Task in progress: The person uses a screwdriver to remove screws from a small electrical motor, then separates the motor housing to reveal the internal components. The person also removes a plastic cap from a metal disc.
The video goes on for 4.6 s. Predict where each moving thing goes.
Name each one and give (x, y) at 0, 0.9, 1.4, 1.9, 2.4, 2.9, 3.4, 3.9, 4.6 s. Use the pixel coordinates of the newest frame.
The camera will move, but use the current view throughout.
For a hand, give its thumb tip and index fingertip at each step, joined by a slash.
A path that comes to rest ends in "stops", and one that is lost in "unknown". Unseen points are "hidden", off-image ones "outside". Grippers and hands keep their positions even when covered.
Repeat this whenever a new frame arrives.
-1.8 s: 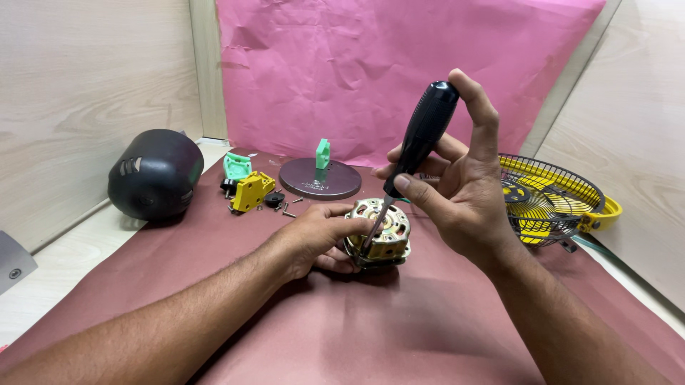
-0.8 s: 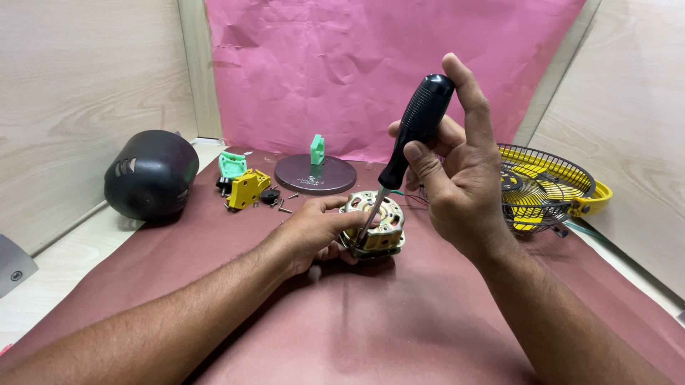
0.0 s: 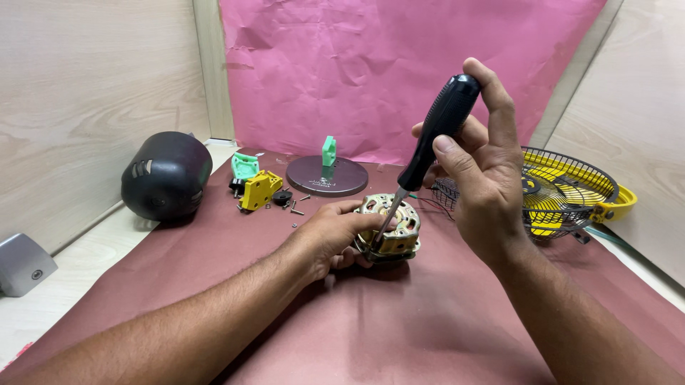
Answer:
left hand: (388, 223)/(383, 218) (390, 220)/(373, 210) (388, 220)/(379, 211) (384, 218)/(377, 213) (388, 221)/(379, 214) (387, 218)/(374, 207) (384, 218)/(374, 207) (383, 217)/(371, 205) (388, 219)/(377, 211)
right hand: (440, 146)/(476, 66) (416, 158)/(477, 77) (412, 151)/(476, 65) (410, 153)/(474, 65) (422, 149)/(483, 70) (427, 155)/(481, 72) (422, 146)/(476, 73) (433, 148)/(476, 71) (431, 142)/(468, 66)

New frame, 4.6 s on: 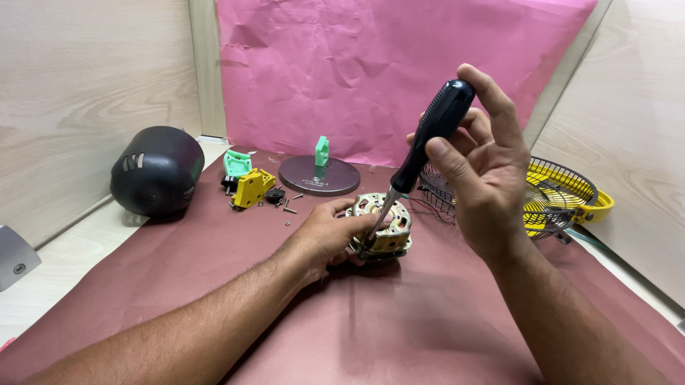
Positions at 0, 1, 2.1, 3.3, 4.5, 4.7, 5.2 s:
black-handled screwdriver: (425, 148) (431, 151) (436, 149) (440, 148) (438, 151) stops
right hand: (428, 144)/(466, 71) (422, 152)/(479, 79) (429, 148)/(485, 77) (460, 152)/(497, 71) (441, 148)/(484, 79) (438, 146)/(478, 81) (429, 143)/(476, 69)

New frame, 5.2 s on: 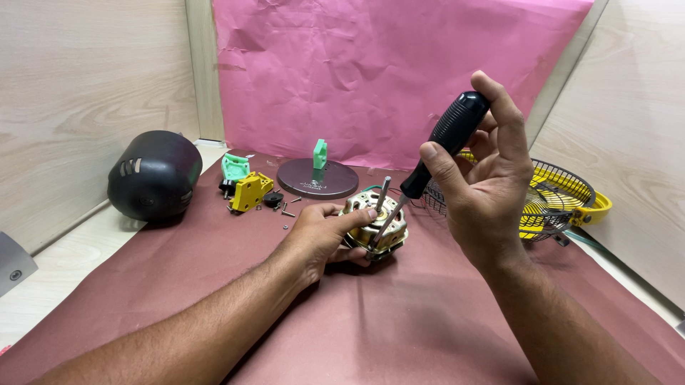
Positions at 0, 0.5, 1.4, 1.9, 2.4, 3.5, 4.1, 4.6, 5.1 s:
right hand: (428, 146)/(475, 73) (429, 148)/(479, 85) (456, 169)/(494, 75) (456, 158)/(486, 85) (452, 154)/(489, 77) (432, 152)/(485, 81) stops

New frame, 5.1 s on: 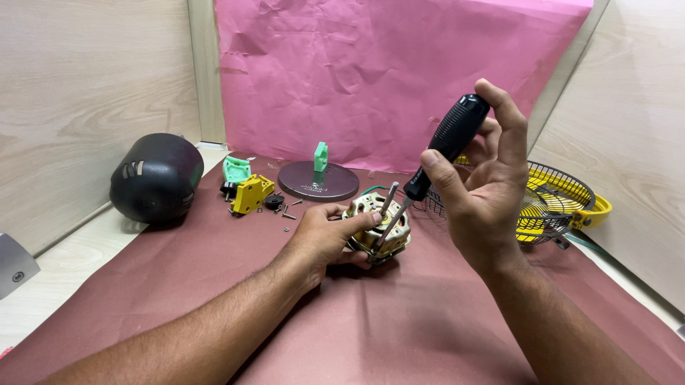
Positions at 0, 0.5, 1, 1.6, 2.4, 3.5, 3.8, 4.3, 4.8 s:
left hand: (376, 216)/(364, 216) (377, 218)/(362, 214) (376, 216)/(366, 217) (375, 213)/(367, 215) (378, 215)/(355, 215) (368, 239)/(351, 248) (369, 213)/(355, 243) (370, 220)/(361, 244) (369, 223)/(361, 245)
right hand: (430, 154)/(481, 86) (437, 159)/(483, 87) (441, 168)/(482, 88) (423, 158)/(483, 83) (427, 156)/(501, 93) (425, 158)/(496, 93) (425, 159)/(494, 94) (424, 160)/(493, 95) (415, 162)/(487, 96)

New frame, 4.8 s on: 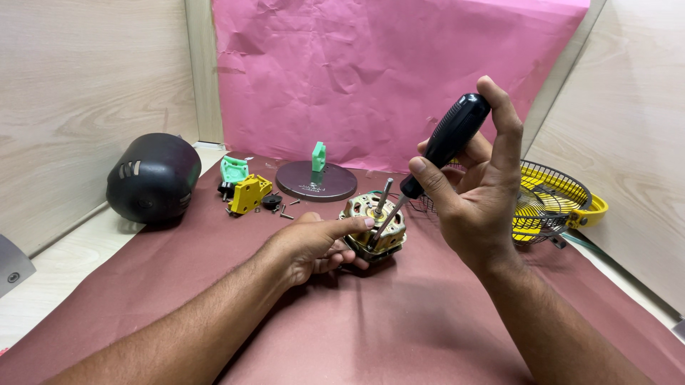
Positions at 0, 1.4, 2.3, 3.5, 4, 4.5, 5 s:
black-handled screwdriver: (433, 158) (432, 152) (429, 156) (447, 147) (440, 150) (425, 159) (418, 162)
left hand: (367, 223)/(359, 245) (367, 221)/(356, 246) (340, 260)/(341, 256) (341, 195)/(348, 212) (357, 204)/(340, 240) (360, 207)/(340, 231) (360, 210)/(347, 227)
right hand: (413, 162)/(484, 95) (413, 162)/(489, 84) (411, 164)/(488, 101) (431, 148)/(514, 86) (422, 156)/(501, 93) (400, 171)/(476, 101) (390, 175)/(466, 100)

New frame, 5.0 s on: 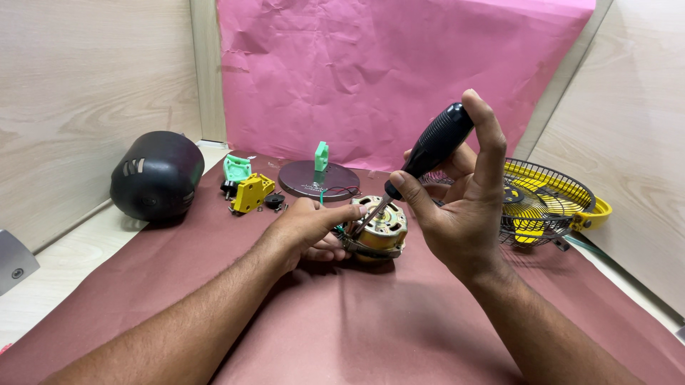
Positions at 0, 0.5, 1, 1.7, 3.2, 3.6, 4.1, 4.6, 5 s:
black-handled screwdriver: (421, 161) (417, 160) (395, 155) (385, 153) (391, 154) (386, 160) (386, 163) (365, 201) (418, 157)
small metal electric motor: (375, 229) (375, 229) (372, 229) (371, 229) (374, 230) (374, 231) (374, 231) (370, 246) (393, 246)
left hand: (361, 209)/(349, 226) (359, 208)/(336, 215) (360, 211)/(353, 228) (358, 212)/(351, 227) (365, 217)/(352, 226) (365, 218)/(352, 223) (365, 217)/(356, 222) (364, 228)/(369, 219) (390, 236)/(369, 231)
right hand: (392, 175)/(469, 99) (394, 172)/(471, 100) (376, 170)/(430, 81) (364, 169)/(406, 78) (370, 154)/(419, 85) (368, 166)/(409, 94) (381, 166)/(395, 97) (387, 107)/(389, 150) (467, 50)/(444, 116)

